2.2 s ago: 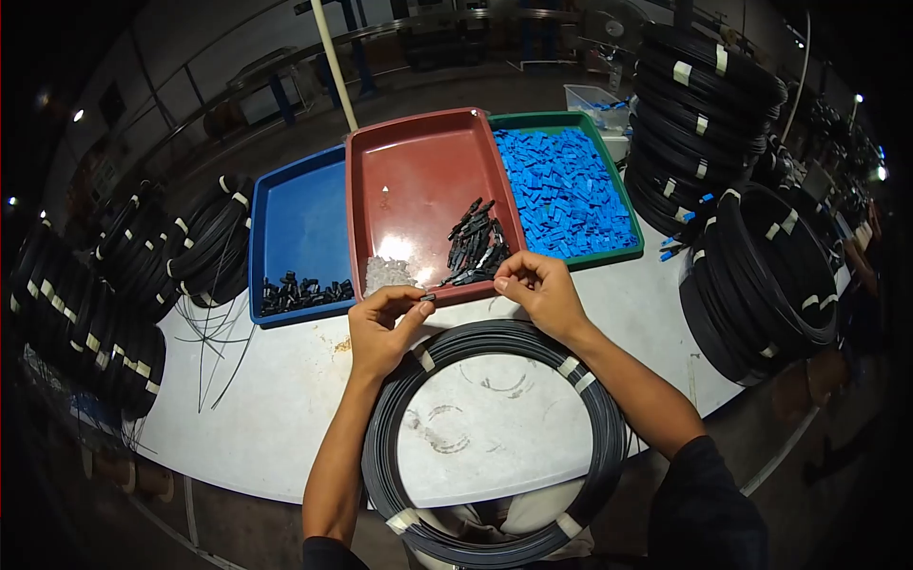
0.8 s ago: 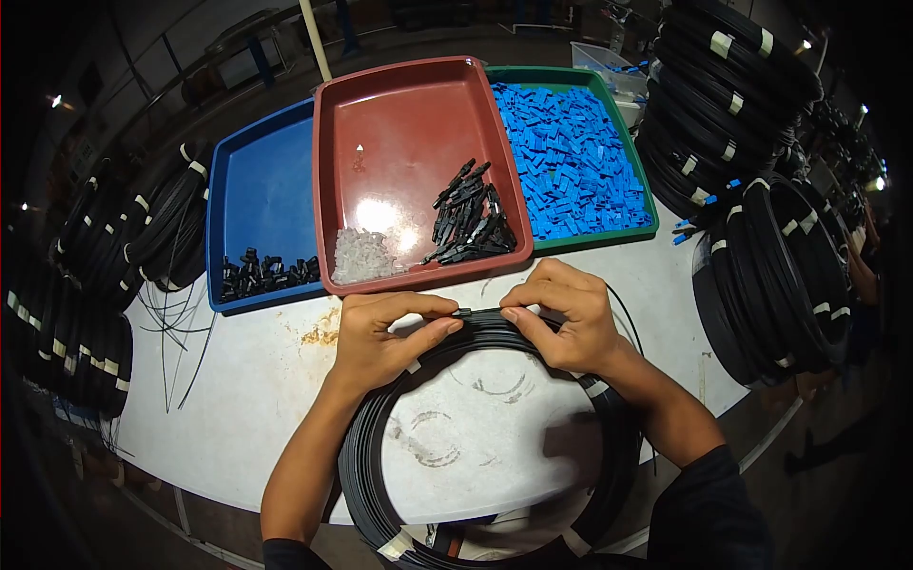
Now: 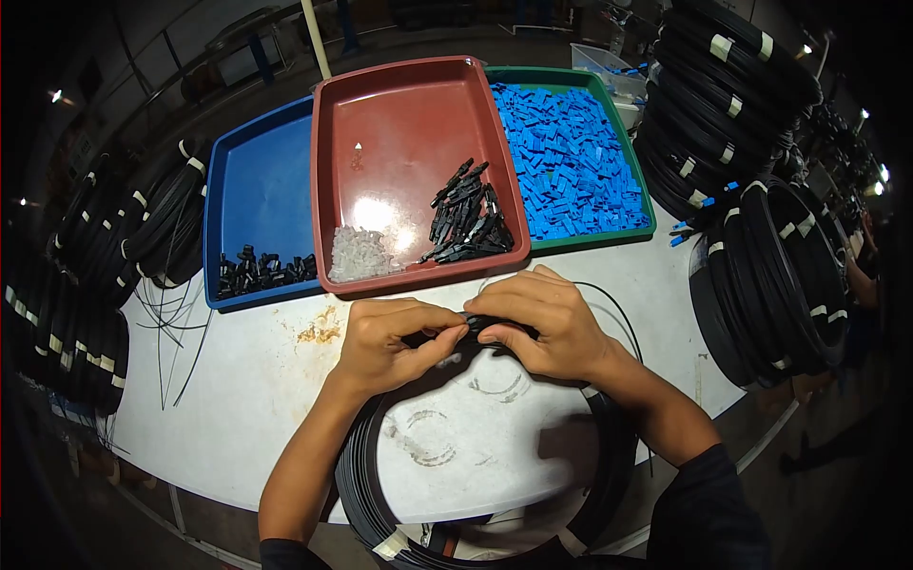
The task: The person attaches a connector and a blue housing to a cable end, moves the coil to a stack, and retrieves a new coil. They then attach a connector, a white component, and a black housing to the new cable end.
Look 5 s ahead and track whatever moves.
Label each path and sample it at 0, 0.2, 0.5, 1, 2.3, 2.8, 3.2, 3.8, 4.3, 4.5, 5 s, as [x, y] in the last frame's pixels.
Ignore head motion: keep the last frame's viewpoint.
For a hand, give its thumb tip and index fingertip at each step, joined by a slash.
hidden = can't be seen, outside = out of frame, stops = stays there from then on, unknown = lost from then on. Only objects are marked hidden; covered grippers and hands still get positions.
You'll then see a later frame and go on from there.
coiled black cable: [485, 440] [485, 441] [487, 440] [492, 443] [484, 413] [490, 421] [489, 441] [490, 458] stops
black connector body: hidden hidden hidden hidden [449, 211] [443, 239] [427, 276] [444, 325] [449, 330] [449, 328] [441, 331]
left hand: [458, 325]/[459, 317] [457, 328]/[460, 318] [458, 330]/[460, 318] [457, 332]/[459, 316] [458, 203]/[465, 197] [452, 244]/[454, 231] [443, 288]/[436, 274] [452, 340]/[452, 306] [451, 341]/[444, 318] [448, 339]/[435, 316] [458, 338]/[450, 319]
right hand: [483, 325]/[481, 306] [485, 331]/[485, 313] [481, 333]/[480, 316] [485, 329]/[480, 320] [492, 326]/[491, 322] [494, 330]/[491, 321] [495, 325]/[493, 317] [494, 343]/[488, 333] [493, 342]/[485, 333] [494, 341]/[486, 330] [498, 332]/[494, 321]

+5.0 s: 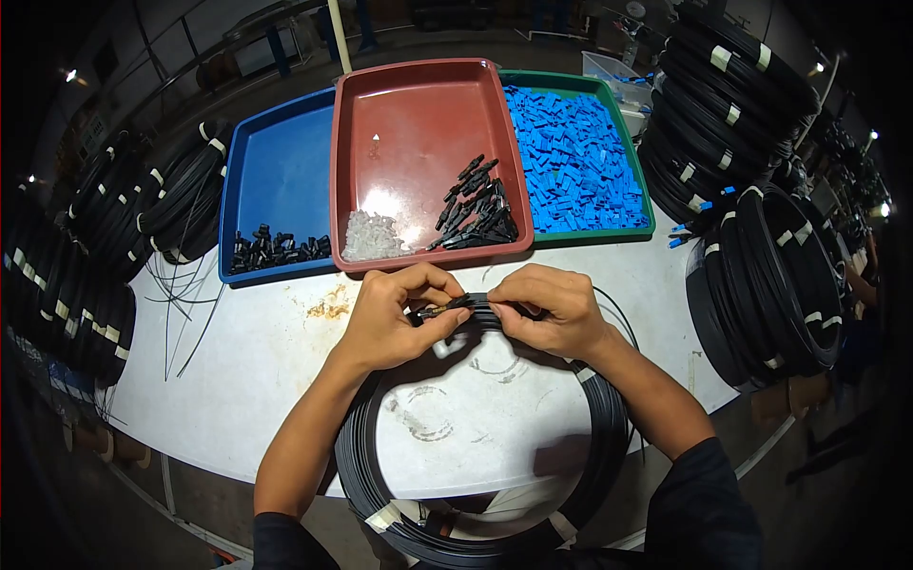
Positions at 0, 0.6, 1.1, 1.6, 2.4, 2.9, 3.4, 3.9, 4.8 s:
black connector body: [447, 306] [452, 309] [455, 310] [465, 308] [469, 309] [471, 303] [471, 304] [478, 304] [481, 307]

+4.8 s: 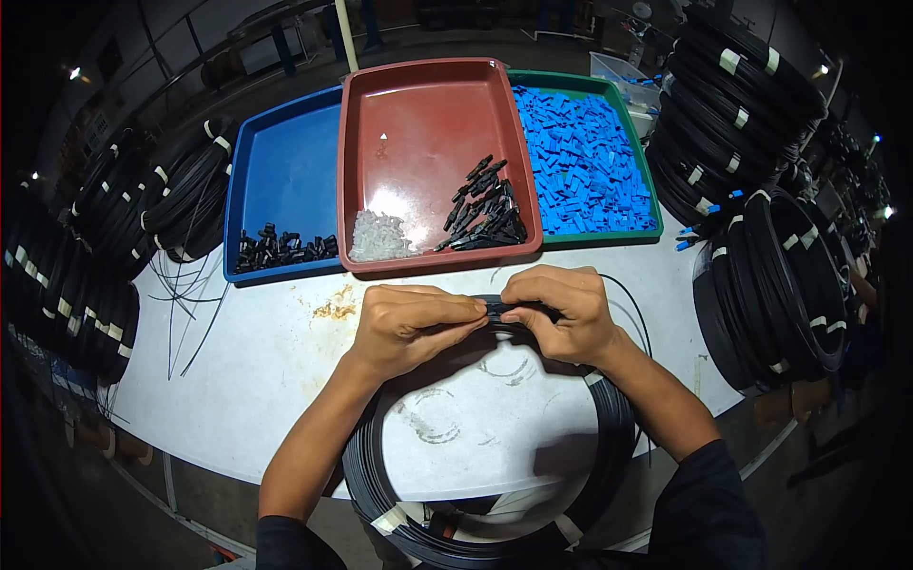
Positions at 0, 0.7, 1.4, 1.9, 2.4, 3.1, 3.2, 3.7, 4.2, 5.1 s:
coiled black cable: [488, 432] [488, 431] [489, 432] [489, 432] [487, 431] [483, 424] [481, 420] [472, 408] [468, 406] [489, 428]
small translucent white component: hidden hidden hidden hidden hidden hidden hidden hidden [385, 219] [461, 294]
left hand: [473, 324]/[479, 309] [474, 325]/[480, 312] [464, 311]/[464, 296] [464, 315]/[467, 299] [466, 318]/[468, 301] [350, 229]/[359, 213] [358, 237]/[369, 223] [387, 240]/[393, 232] [371, 230]/[377, 217] [454, 304]/[453, 293]
right hand: [505, 310]/[514, 298] [503, 313]/[512, 301] [524, 307]/[519, 302] [531, 319]/[495, 307] [528, 317]/[490, 311] [529, 315]/[492, 303] [529, 314]/[492, 304] [518, 315]/[490, 310] [515, 314]/[487, 306] [520, 306]/[498, 294]

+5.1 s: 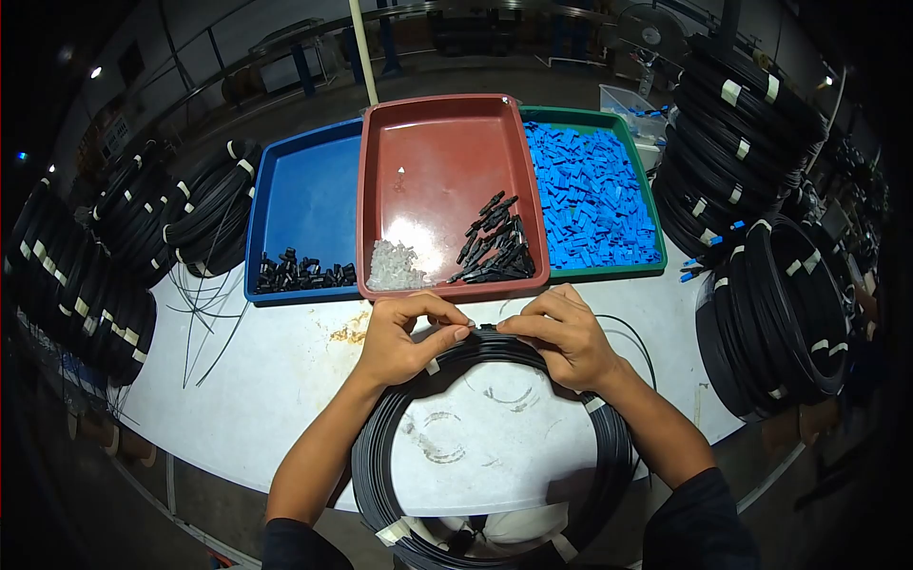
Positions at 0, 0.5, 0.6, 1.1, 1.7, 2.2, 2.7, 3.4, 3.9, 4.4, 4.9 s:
coiled black cable: [492, 449] [492, 449] [492, 449] [492, 446] [491, 446] [491, 444] [498, 444] [505, 443] [528, 447] [539, 426] [538, 417]
black connector body: [491, 328] [491, 331] [491, 330] [490, 332] [490, 335] [492, 337] [502, 350] [496, 349] hidden hidden hidden
left hand: [464, 334]/[463, 324] [465, 338]/[466, 327] [466, 337]/[467, 327] [464, 339]/[466, 314] [468, 339]/[470, 315] [478, 360]/[475, 324] [484, 366]/[471, 353] [476, 362]/[464, 348] [528, 291]/[517, 261] [586, 253]/[596, 252] [587, 235]/[596, 233]
right hand: [524, 338]/[505, 327] [527, 338]/[503, 330] [526, 338]/[503, 330] [533, 343]/[501, 334] [535, 344]/[502, 335] [522, 340]/[507, 330] [527, 349]/[509, 342] [525, 351]/[507, 340] [515, 362]/[497, 348] stops

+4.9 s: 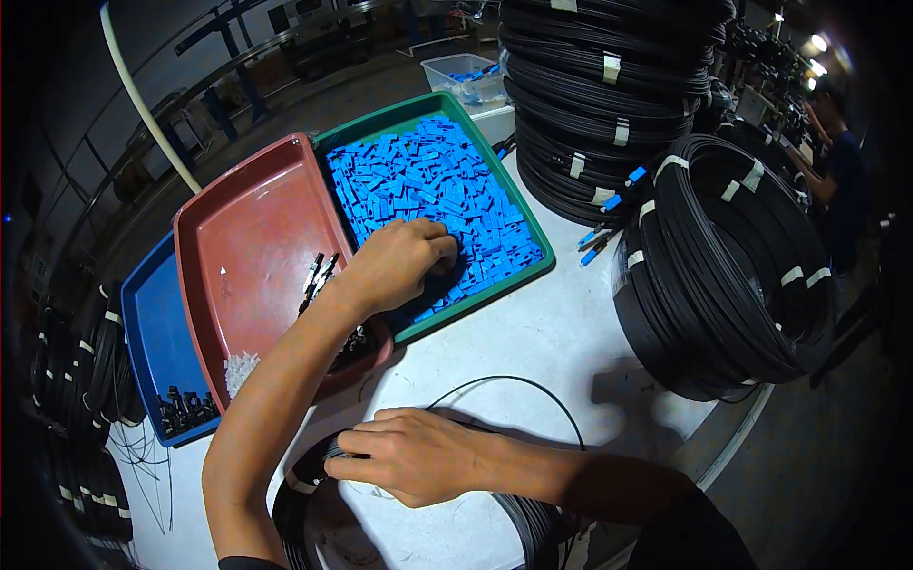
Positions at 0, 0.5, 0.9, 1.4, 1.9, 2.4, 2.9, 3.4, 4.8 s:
coiled black cable: [417, 524] [415, 524] [405, 533] [394, 559] [380, 565] stops
blue connector housing: hidden [439, 255] [397, 271] [276, 403] [280, 464] [302, 473] [311, 476] [298, 474] [305, 470]
left hand: [428, 268]/[440, 260] [433, 242]/[440, 236] [374, 245]/[379, 254] [253, 400]/[265, 375] [273, 463]/[274, 452] [308, 478]/[305, 466] [315, 481]/[309, 471] [311, 475]/[305, 460] [313, 473]/[307, 458]

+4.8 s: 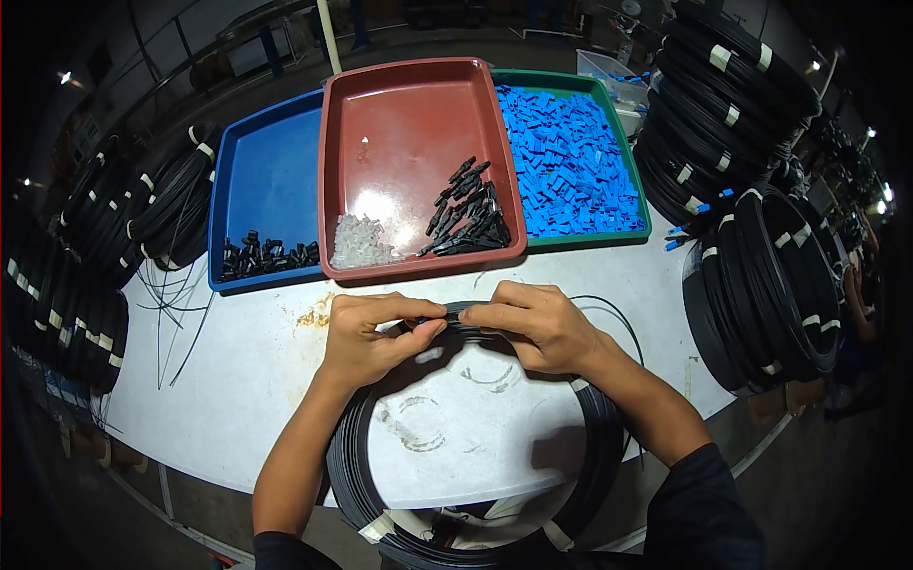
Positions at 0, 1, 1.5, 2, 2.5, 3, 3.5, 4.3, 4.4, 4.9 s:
black connector body: [458, 319] [502, 273] [476, 303] [474, 312] [483, 307] [475, 313] [475, 321] [475, 320] stops
blue connector housing: [431, 321] [402, 294] [431, 306] [444, 316] [454, 318] [448, 317] [448, 329] [450, 327] [452, 326] [450, 319]
left hand: [438, 325]/[439, 308] [407, 307]/[398, 285] [434, 323]/[424, 265] [446, 332]/[436, 272] [454, 332]/[449, 278] [451, 327]/[447, 282] [457, 337]/[458, 288] [453, 334]/[457, 284] [460, 333]/[463, 283] [452, 329]/[458, 279]
right hand: [502, 331]/[464, 316] [513, 282]/[514, 266] [500, 306]/[502, 292] [496, 314]/[495, 300] [484, 319]/[503, 293] [484, 321]/[491, 306] [485, 319]/[491, 309] [489, 321]/[493, 311] [486, 321]/[490, 310] [484, 315]/[488, 305]

